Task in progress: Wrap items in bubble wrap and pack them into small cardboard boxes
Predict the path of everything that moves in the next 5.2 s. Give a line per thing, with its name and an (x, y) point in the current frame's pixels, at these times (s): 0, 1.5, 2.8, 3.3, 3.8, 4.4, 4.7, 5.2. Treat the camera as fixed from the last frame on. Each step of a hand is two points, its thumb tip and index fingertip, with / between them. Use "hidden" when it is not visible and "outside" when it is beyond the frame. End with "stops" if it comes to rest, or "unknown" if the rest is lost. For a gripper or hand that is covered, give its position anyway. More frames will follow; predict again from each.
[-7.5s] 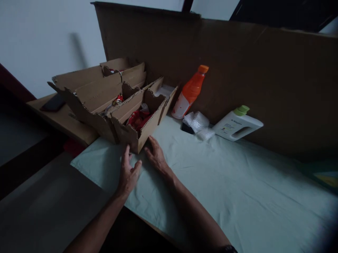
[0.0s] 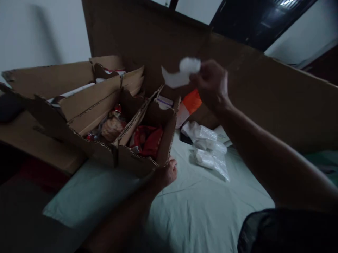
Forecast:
cardboard box with red packets: (148, 139) (148, 139) (148, 139) (148, 139) (148, 139) (156, 154) (218, 210) (225, 229)
curled bubble wrap piece: hidden (114, 59) (197, 152) (197, 144) (198, 148) (198, 148) hidden hidden
right hand: (191, 76)/(192, 74) (123, 57)/(119, 53) (219, 186)/(213, 179) (203, 169)/(200, 159) (203, 169)/(201, 158) (215, 212)/(208, 202) (234, 233)/(227, 212) outside/(235, 222)

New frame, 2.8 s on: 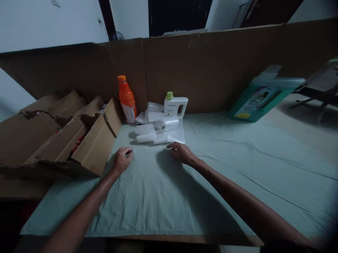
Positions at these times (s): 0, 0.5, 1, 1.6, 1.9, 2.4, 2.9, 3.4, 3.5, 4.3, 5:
cardboard box with red packets: (89, 146) (89, 146) (89, 146) (91, 150) (128, 167) (141, 178) (151, 145) (152, 141) stops
long bubble wrap strip: (168, 124) (168, 124) (168, 124) (168, 124) (168, 124) (168, 124) (168, 124) (168, 124) (168, 124) (176, 126) (190, 189)
curled bubble wrap piece: (145, 133) (146, 126) (145, 130) (145, 130) hidden hidden hidden hidden hidden hidden hidden
left hand: (130, 153)/(134, 151) (148, 138)/(146, 131) (147, 162)/(144, 152) (87, 153)/(87, 152) (96, 194)/(106, 187) (121, 192)/(115, 177) (135, 169)/(128, 156) (132, 166)/(132, 163) (133, 166)/(132, 163) (132, 165)/(130, 162) (130, 168)/(130, 162)
right hand: (171, 150)/(166, 148) (160, 144)/(156, 137) (158, 143)/(156, 135) (166, 172)/(161, 167) (178, 180)/(172, 168) (171, 200)/(170, 171) (178, 168)/(173, 158) (181, 165)/(177, 159) (180, 167)/(176, 153) (183, 120)/(182, 121) (172, 232)/(162, 226)

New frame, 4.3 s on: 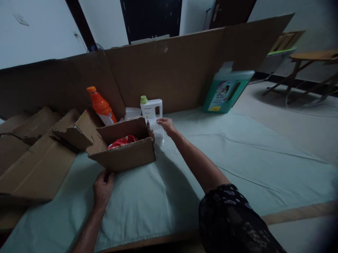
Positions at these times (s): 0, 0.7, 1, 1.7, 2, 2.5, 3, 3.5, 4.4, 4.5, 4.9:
long bubble wrap strip: (156, 127) (159, 187) (143, 190) (143, 190) (151, 189) outside outside outside (114, 221) (117, 216) (120, 207)
left hand: (111, 173)/(111, 170) (109, 176)/(110, 169) (110, 175)/(109, 166) (117, 171)/(110, 159) (143, 189)/(142, 170) (134, 239)/(139, 242) outside outside (128, 246)/(132, 229) (127, 243)/(131, 229) (126, 220)/(129, 216)
right hand: (157, 121)/(157, 122) (144, 233)/(135, 228) (165, 179)/(160, 170) (159, 157)/(159, 141) (183, 196)/(179, 170) (152, 167)/(144, 161) (144, 192)/(137, 188) (152, 206)/(140, 194) (144, 218)/(144, 195) (143, 234)/(140, 208) (147, 219)/(142, 209)

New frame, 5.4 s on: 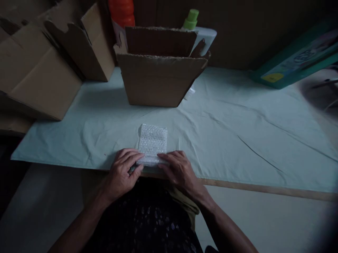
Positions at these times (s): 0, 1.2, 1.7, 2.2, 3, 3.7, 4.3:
cardboard box with red packets: (158, 70) (158, 70) (158, 70) (160, 66) (151, 59) (193, 61) (194, 108)
long bubble wrap strip: (152, 145) (145, 146) (158, 168) (191, 122) (207, 85) (217, 62) (217, 62)
left hand: (142, 162)/(146, 154) (133, 157)/(134, 145) (156, 171)/(160, 165) (132, 70)/(135, 55) (130, 83)/(126, 61) (158, 92)/(151, 71) (145, 133)/(139, 119)
right hand: (159, 162)/(156, 155) (150, 152)/(148, 143) (158, 171)/(155, 153) (204, 111)/(201, 108) (178, 62)/(178, 63) (203, 94)/(204, 96) (214, 153)/(228, 106)

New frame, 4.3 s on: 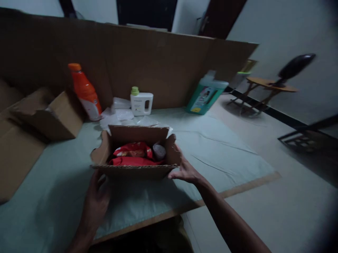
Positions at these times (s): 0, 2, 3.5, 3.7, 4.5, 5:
cardboard box with red packets: (136, 155) (216, 114) stops
cardboard box with white and purple packs: (53, 116) (53, 116) (47, 177) (44, 179) (117, 144) (119, 143)
bubble wrap sheet: hidden (153, 127) (141, 128) (141, 128) (155, 128) (159, 162)
left hand: (111, 181)/(105, 168) (153, 176)/(152, 159) outside (30, 210)/(24, 199) (108, 166)/(100, 158) (105, 168)/(99, 159)
right hand: (165, 180)/(166, 141) (155, 131)/(158, 123) (140, 140)/(141, 137) (98, 178)/(96, 155) (156, 136)/(152, 126) (162, 166)/(161, 163)

